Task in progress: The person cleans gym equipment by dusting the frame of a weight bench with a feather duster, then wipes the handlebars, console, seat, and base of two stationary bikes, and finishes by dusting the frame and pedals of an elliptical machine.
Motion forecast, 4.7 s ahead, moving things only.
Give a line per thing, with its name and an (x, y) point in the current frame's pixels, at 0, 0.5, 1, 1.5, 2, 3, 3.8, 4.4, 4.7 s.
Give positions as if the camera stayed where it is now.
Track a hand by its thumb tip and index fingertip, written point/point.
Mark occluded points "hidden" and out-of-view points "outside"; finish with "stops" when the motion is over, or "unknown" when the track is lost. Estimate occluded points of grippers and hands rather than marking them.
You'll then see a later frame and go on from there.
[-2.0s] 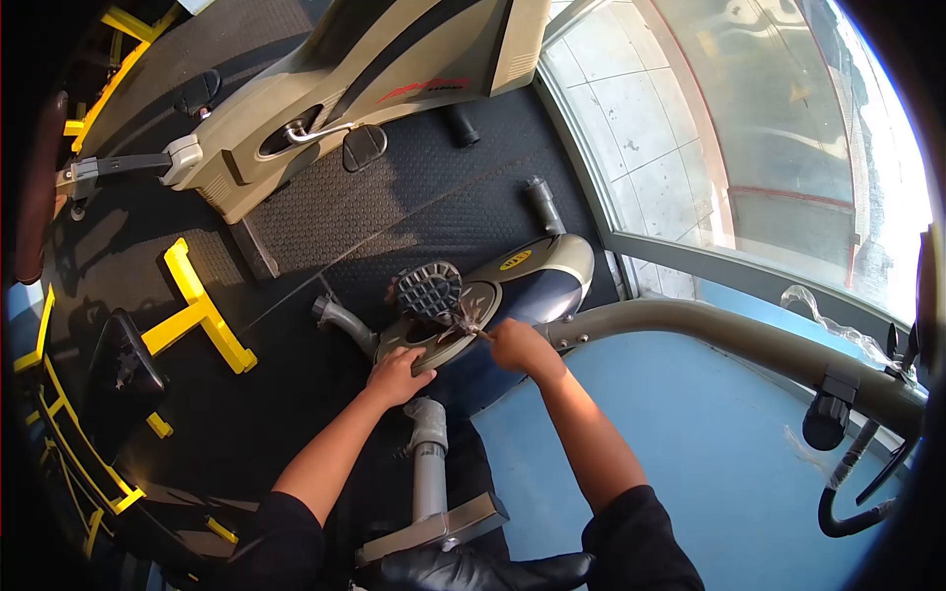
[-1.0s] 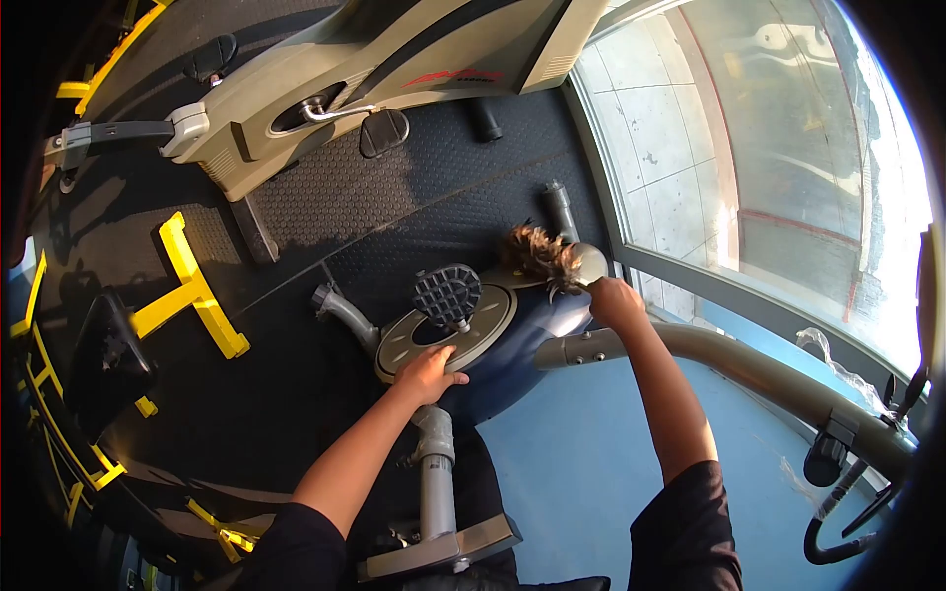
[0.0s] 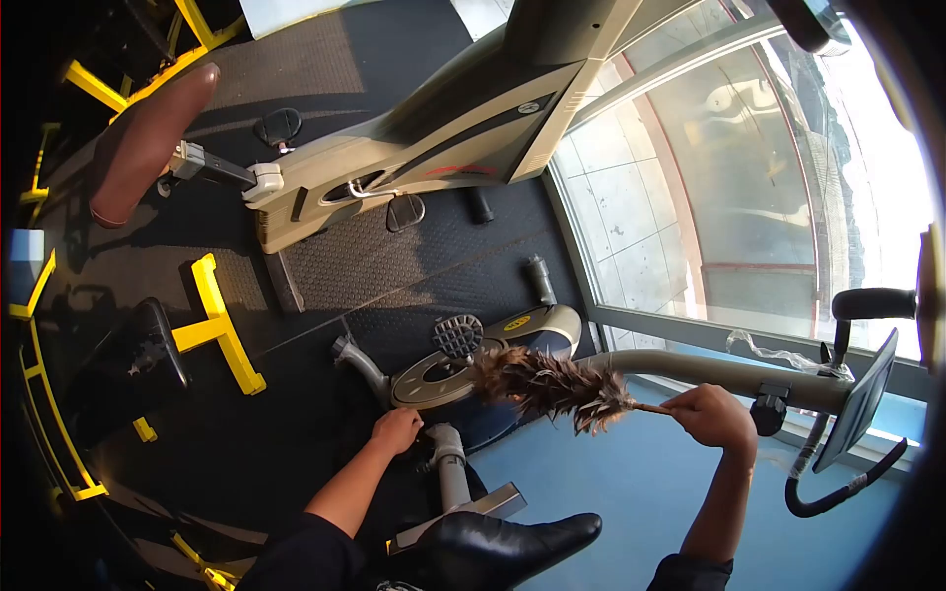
brown feather duster: (562, 389) (649, 409) (760, 449) (829, 489) (870, 461) hidden (770, 524) (853, 460) hidden
left hand: (422, 425)/(416, 417) (341, 442)/(328, 437) (435, 448)/(429, 432) (629, 570)/(637, 547) (584, 556)/(597, 522) (520, 535)/(530, 509) (613, 574)/(631, 544) (701, 564)/(737, 522) (631, 577)/(666, 531)
right hand: (677, 414)/(665, 410) (644, 548)/(640, 536) (654, 583)/(654, 577) (718, 580)/(733, 567) (793, 520)/(808, 505) (830, 545)/(838, 524) (654, 587)/(679, 581) (760, 528)/(779, 518) (836, 525)/(852, 500)

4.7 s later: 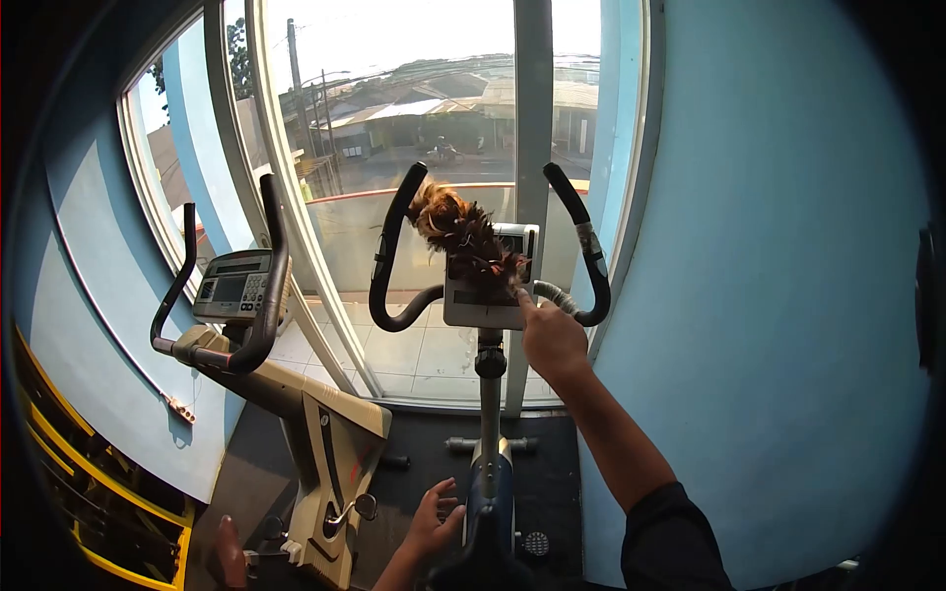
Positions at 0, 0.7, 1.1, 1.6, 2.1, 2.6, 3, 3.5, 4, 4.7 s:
brown feather duster: (473, 244) (547, 364) (552, 335) (562, 383) (580, 355) (613, 335) (595, 188) (577, 358) (419, 309) (459, 338)
left hand: (463, 511)/(449, 482) (429, 527)/(418, 499) (496, 492)/(487, 459) (533, 387)/(526, 336) (539, 384)/(537, 334) (560, 379)/(542, 347) (513, 393)/(501, 367) (469, 425)/(460, 398) (407, 459)/(402, 433) (351, 489)/(356, 471)
right hand: (535, 319)/(525, 295) (607, 489)/(609, 466) (567, 433)/(572, 407) (558, 467)/(562, 448) (558, 445)/(563, 426) (608, 444)/(618, 421) (646, 304)/(645, 266) (596, 469)/(597, 444) (461, 430)/(460, 393) (474, 421)/(482, 391)

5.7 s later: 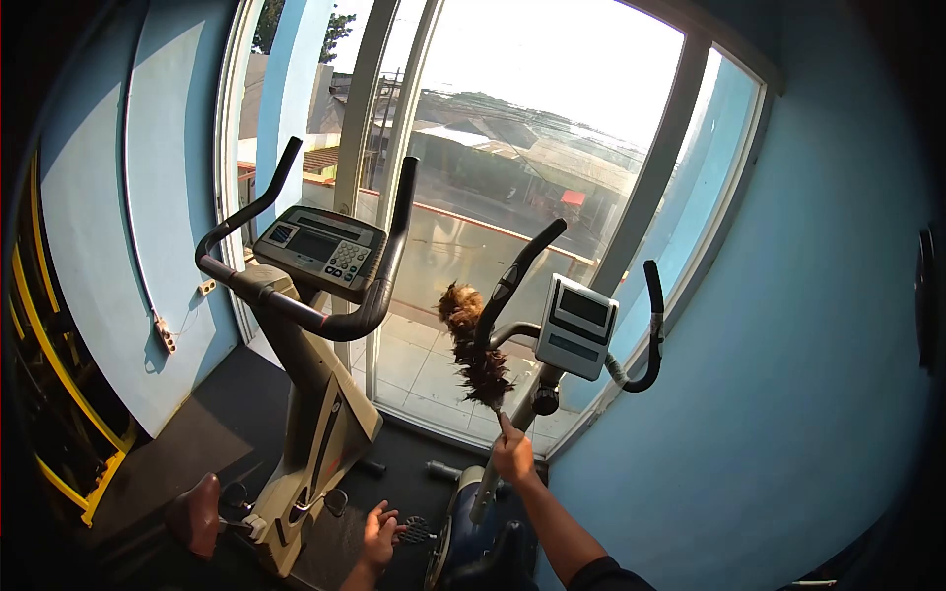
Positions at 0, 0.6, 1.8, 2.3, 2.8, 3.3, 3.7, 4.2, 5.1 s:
brown feather duster: (477, 350) (575, 251) outside outside hidden hidden outside (773, 590) outside
left hand: (390, 521)/(383, 505) (392, 529)/(389, 516) outside outside outside outside outside (795, 542)/(790, 530) (793, 543)/(789, 533)
right hand: (502, 439)/(503, 416) (585, 363)/(591, 330) outside unknown

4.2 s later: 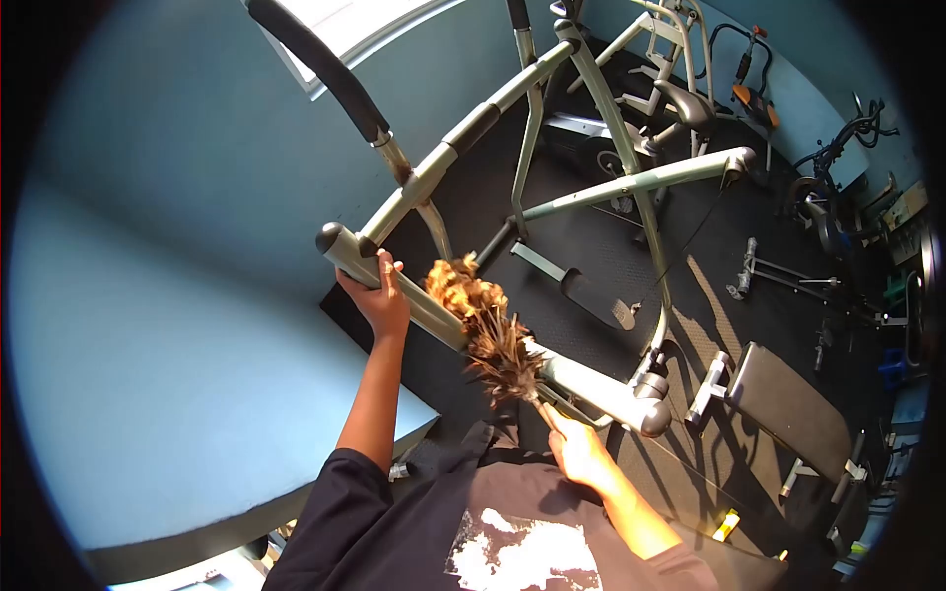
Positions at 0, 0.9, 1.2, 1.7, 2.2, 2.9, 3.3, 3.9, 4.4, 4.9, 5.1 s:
brown feather duster: (486, 329) (512, 346) (580, 283) (664, 353) (643, 365) (615, 345) (536, 319) (503, 320) (516, 317) (602, 263) (545, 314)
left hand: (385, 254)/(348, 249) (381, 261)/(356, 251) (381, 262)/(344, 258) (489, 324)/(444, 293) (673, 395)/(659, 355) (679, 389)/(670, 371) (681, 395)/(673, 371) (671, 390)/(666, 370) (676, 387)/(668, 360) (672, 392)/(671, 359) (679, 393)/(680, 371)
right hand: (554, 438)/(546, 406) (567, 440)/(563, 412) (731, 438)/(720, 401) (756, 413)/(749, 388) (688, 432)/(678, 412) (653, 392)/(635, 383) (589, 365)/(574, 359) (516, 346)/(518, 346) (582, 367)/(572, 356) (758, 286)/(738, 273) (761, 349)/(741, 325)

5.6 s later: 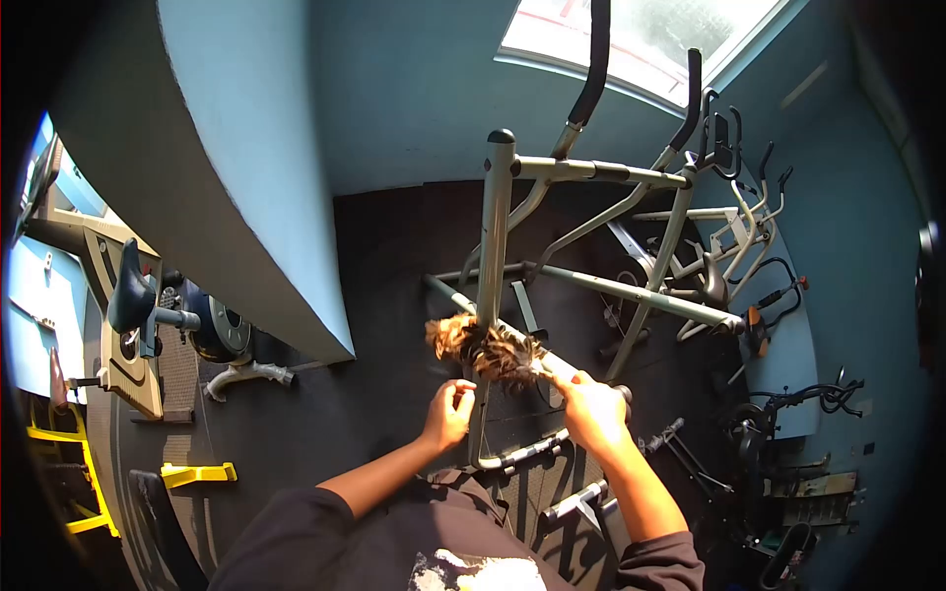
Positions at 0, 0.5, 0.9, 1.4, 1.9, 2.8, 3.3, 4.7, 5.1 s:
brown feather duster: (489, 350) (488, 407) (485, 451) (525, 485) (633, 457) (617, 373) (620, 240) (540, 252) (522, 231)
left hand: (471, 395)/(470, 388) (428, 404)/(427, 394) (448, 417)/(449, 402) (504, 451)/(503, 432) (601, 449)/(597, 440) (615, 385)/(610, 370) (631, 312)/(623, 303) (609, 127)/(577, 95) (573, 152)/(553, 154)
right hand: (571, 397)/(561, 378) (543, 467)/(540, 458) (496, 494)/(496, 487) (514, 533)/(515, 521) (612, 520)/(614, 514) (635, 443)/(633, 438) (673, 328)/(669, 317) (610, 312)/(598, 304) (559, 311)/(548, 305)

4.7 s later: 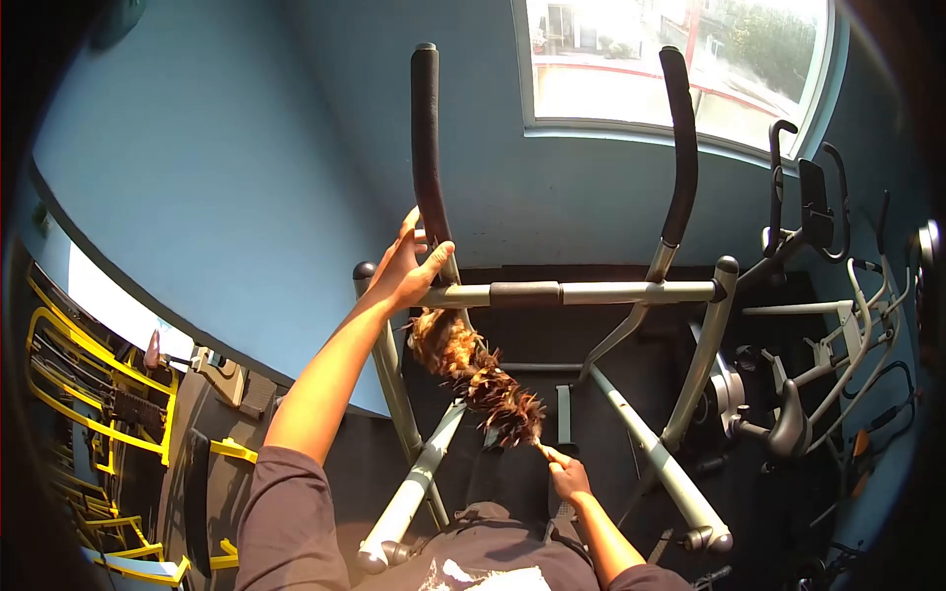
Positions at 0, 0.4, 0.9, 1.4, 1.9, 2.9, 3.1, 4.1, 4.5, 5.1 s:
brown feather duster: (477, 378) (477, 350) (514, 418) (490, 379) (484, 363) (496, 467) (499, 495) (516, 429) (526, 459) (493, 556)
left hand: (451, 246)/(422, 208) (458, 275)/(448, 277) (436, 267)/(430, 258) (453, 276)/(446, 276) (441, 276)/(435, 275) (469, 529)/(455, 520) (477, 518)/(478, 517) (484, 534)/(487, 533) (482, 527)/(483, 527) (463, 530)/(464, 528)
right hand: (553, 465)/(545, 450) (490, 445)/(488, 435) (513, 452)/(512, 455) (509, 471)/(512, 456) (523, 431)/(522, 415) (501, 518)/(498, 517) (486, 539)/(482, 541) (527, 471)/(527, 472) (535, 499)/(534, 499) (512, 581)/(513, 583)

